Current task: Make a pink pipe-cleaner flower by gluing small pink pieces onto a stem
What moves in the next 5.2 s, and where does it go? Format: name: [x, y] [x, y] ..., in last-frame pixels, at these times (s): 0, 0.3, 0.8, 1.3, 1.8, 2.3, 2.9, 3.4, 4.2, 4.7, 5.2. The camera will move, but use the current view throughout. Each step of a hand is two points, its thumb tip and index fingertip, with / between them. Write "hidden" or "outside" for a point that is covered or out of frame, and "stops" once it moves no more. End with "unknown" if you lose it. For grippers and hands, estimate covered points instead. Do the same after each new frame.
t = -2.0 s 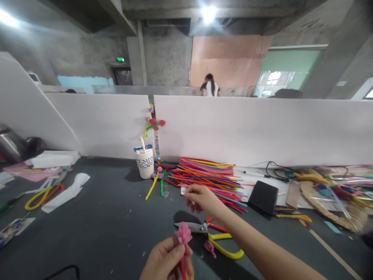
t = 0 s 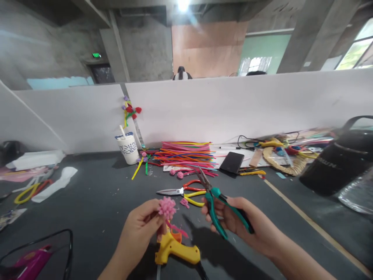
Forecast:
pink pipe-cleaner flower with stem: [167, 208] [176, 225] [180, 215] [172, 225] [162, 228] [164, 230] [161, 226] [160, 227] [139, 207] [160, 197] [159, 197]
teal-handled pliers: [214, 196] [191, 196] [193, 195] [196, 188] [184, 197] [190, 192] [187, 195] [187, 194] [197, 222] [202, 219] [202, 219]
left hand: [170, 211]/[169, 221] [172, 220]/[184, 217] [185, 228]/[186, 204] [171, 202]/[181, 212] [170, 205]/[168, 218] [177, 203]/[176, 211] [176, 203]/[173, 207] [172, 204]/[170, 212] [139, 182]/[144, 194] [189, 230]/[177, 216] [189, 229]/[177, 216]
right hand: [223, 200]/[205, 207] [184, 225]/[178, 197] [182, 216]/[180, 190] [190, 209]/[184, 189] [185, 218]/[176, 199] [188, 211]/[180, 194] [186, 216]/[176, 197] [185, 212]/[179, 195] [214, 235]/[202, 222] [193, 223]/[189, 233] [194, 229]/[195, 239]

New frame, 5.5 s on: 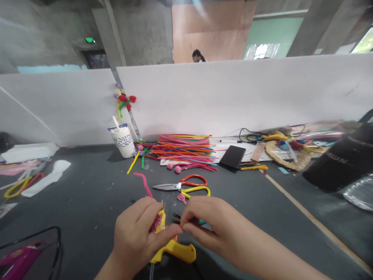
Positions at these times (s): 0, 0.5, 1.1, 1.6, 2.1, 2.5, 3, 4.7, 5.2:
pink pipe-cleaner flower with stem: [156, 222] [155, 222] [157, 194] [145, 189] [161, 195] [158, 196] [157, 196] hidden hidden
black smartphone: [232, 157] [232, 157] [232, 157] [232, 157] [232, 157] [233, 156] hidden [232, 153] [228, 148]
left hand: [179, 226]/[165, 213] [184, 234]/[165, 216] [161, 198]/[158, 185] [143, 186]/[146, 183] [164, 192]/[165, 196] [162, 193]/[162, 192] [162, 195]/[158, 192] unknown
right hand: [185, 223]/[187, 235] [184, 233]/[187, 242] [184, 263]/[189, 263] [209, 243]/[200, 226] [211, 241]/[198, 223] [235, 152]/[238, 150] unknown

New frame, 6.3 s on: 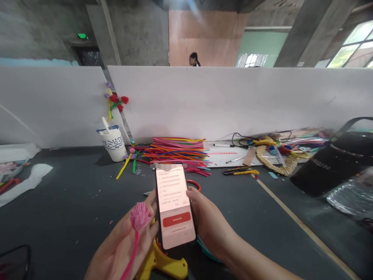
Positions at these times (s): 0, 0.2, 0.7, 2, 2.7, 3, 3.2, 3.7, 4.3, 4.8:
pink pipe-cleaner flower with stem: [140, 218] [149, 224] [151, 224] [148, 223] [149, 222] [149, 222] [149, 221] [151, 223] [147, 218] [147, 217]
black smartphone: [175, 206] [182, 210] [184, 212] stops
left hand: [137, 212]/[152, 196] [144, 219]/[160, 202] [145, 220]/[158, 208] [141, 217]/[155, 203] [144, 218]/[160, 204] [143, 219]/[159, 204] [146, 217]/[160, 204] [146, 219]/[161, 203] [147, 214]/[164, 199] [145, 213]/[162, 200]
right hand: [183, 191]/[178, 194] [188, 193]/[179, 195] [188, 188]/[179, 194] [187, 197]/[181, 197] [188, 192]/[179, 195] [183, 197]/[179, 197] [185, 194]/[180, 198] [182, 197]/[176, 196] [193, 213]/[179, 199] [193, 210]/[179, 198]

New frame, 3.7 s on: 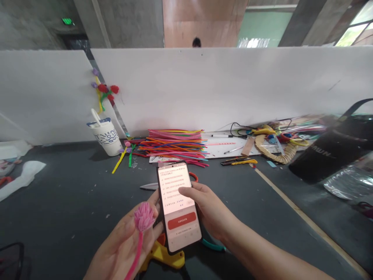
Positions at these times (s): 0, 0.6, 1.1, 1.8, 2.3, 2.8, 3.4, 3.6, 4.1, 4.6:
pink pipe-cleaner flower with stem: [144, 218] [138, 213] [138, 213] [135, 206] [132, 209] [132, 202] [145, 205] [136, 202] [144, 218] [142, 196]
teal-handled pliers: [209, 243] [209, 243] [209, 243] [209, 243] [209, 243] [209, 243] [190, 245] [195, 247] [174, 232] hidden
black smartphone: [180, 207] [177, 207] [177, 207] [192, 186] [208, 164] [217, 152] stops
left hand: [138, 214]/[154, 197] [139, 209]/[156, 194] [138, 208]/[154, 194] [132, 201]/[150, 185] [131, 202]/[147, 184] [130, 199]/[133, 211] [148, 207]/[150, 193] [142, 204]/[144, 187] [143, 223]/[145, 204] [141, 201]/[144, 187]
right hand: [178, 189]/[172, 189] [188, 206]/[174, 192] [188, 203]/[174, 191] [195, 164]/[185, 169] unknown

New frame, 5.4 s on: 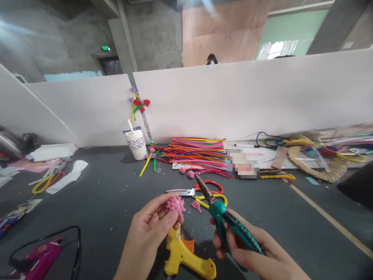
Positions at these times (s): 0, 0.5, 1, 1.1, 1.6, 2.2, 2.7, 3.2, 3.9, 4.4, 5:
teal-handled pliers: [219, 211] [223, 226] [221, 233] [221, 234] [220, 230] [217, 228] [218, 228] [218, 230] [217, 234] [216, 228] [217, 227]
left hand: [176, 208]/[177, 196] [182, 214]/[177, 196] [178, 213]/[178, 201] [177, 212]/[177, 199] [174, 209]/[176, 196] [172, 210]/[178, 197] [173, 211]/[178, 201] [174, 212]/[180, 206] [176, 212]/[180, 206] [175, 210]/[176, 200] [176, 209]/[179, 199]
right hand: [230, 254]/[227, 250] [244, 254]/[228, 256] unknown

